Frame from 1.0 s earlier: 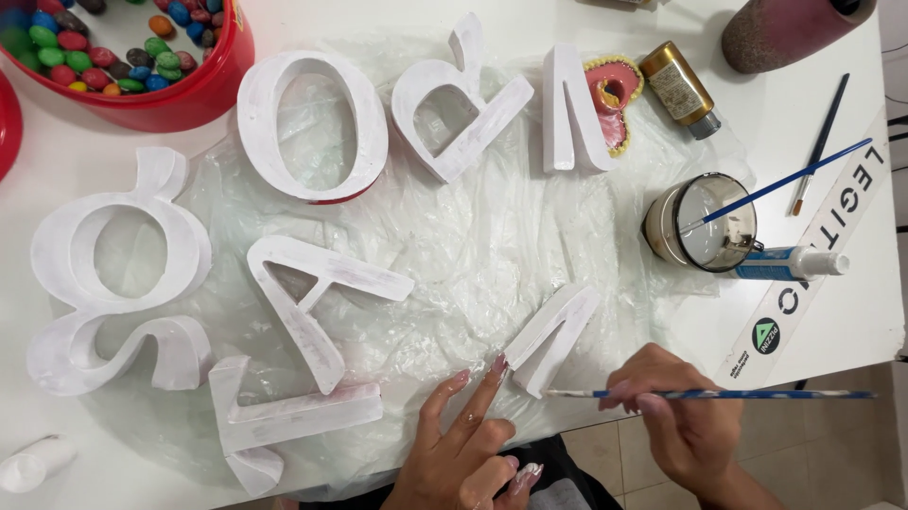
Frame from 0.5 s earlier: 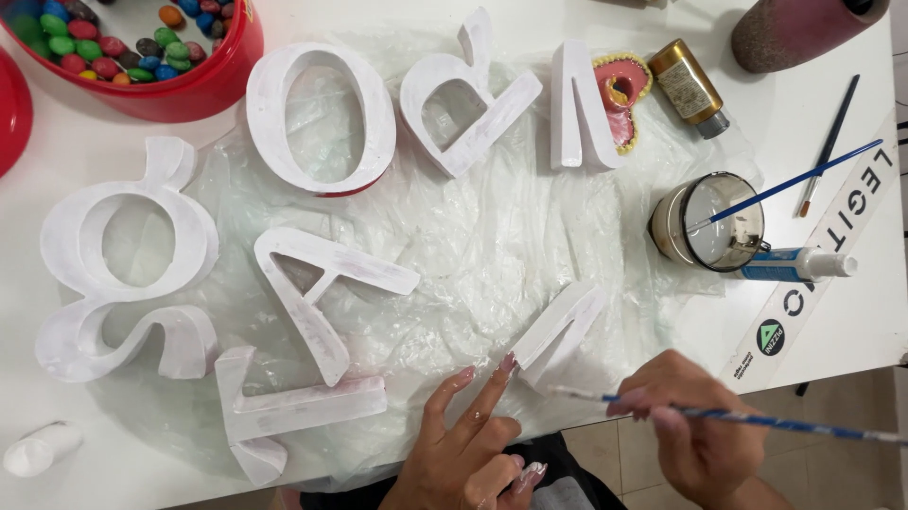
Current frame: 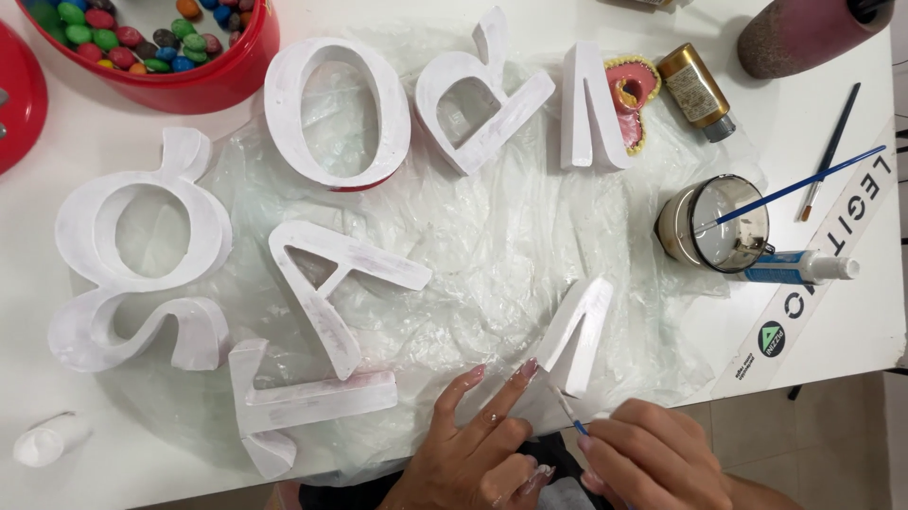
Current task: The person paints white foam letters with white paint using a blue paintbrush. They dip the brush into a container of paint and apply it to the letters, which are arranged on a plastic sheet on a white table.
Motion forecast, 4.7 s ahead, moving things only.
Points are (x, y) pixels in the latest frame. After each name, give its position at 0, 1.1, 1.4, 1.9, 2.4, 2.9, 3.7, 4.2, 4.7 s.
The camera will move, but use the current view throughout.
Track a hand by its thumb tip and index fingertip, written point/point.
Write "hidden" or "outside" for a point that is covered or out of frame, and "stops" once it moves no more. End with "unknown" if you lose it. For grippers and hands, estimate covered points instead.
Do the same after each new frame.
blue paintbrush with white paint smears: (596, 445) (739, 444) (681, 425) (634, 452) (432, 81) (328, 29) (666, 343) outside (844, 461)
white foam letter V: (579, 329) (581, 311) (527, 256) (497, 275) stops
white foam letter O with red side: (338, 113) (338, 113) (338, 113) (338, 113) (338, 113) (327, 100) (602, 355) (623, 349) (600, 358)
left hand: (547, 457)/(510, 482) (574, 457)/(536, 467) (552, 450)/(519, 454) (487, 443)/(455, 460) (393, 494)/outside (350, 490)/(357, 444) (575, 411)/(602, 408) (633, 400)/(651, 407) (591, 404)/(598, 405)
right hand: (583, 461)/(590, 444) (661, 387)/(646, 371) (597, 373)/(584, 352) (548, 405)/(538, 381) (372, 262)/(359, 49) (344, 224)/outside (593, 436)/(640, 322) (900, 496)/(890, 446) (795, 451)/(755, 440)

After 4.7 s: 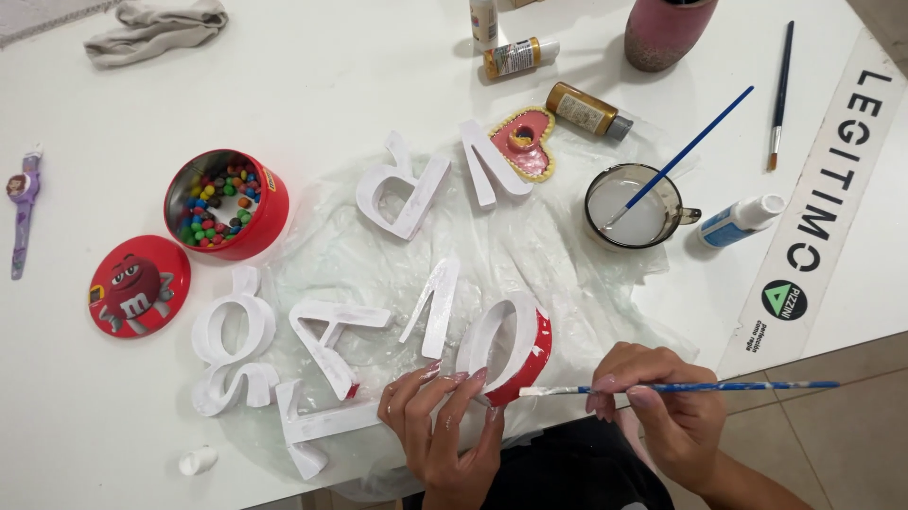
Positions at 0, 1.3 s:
blue paintbrush with white paint smears: (681, 387) (697, 477)
left hand: (490, 385)/(480, 381) (510, 374)/(520, 383)
right hand: (630, 386)/(601, 384) (675, 466)/(681, 486)

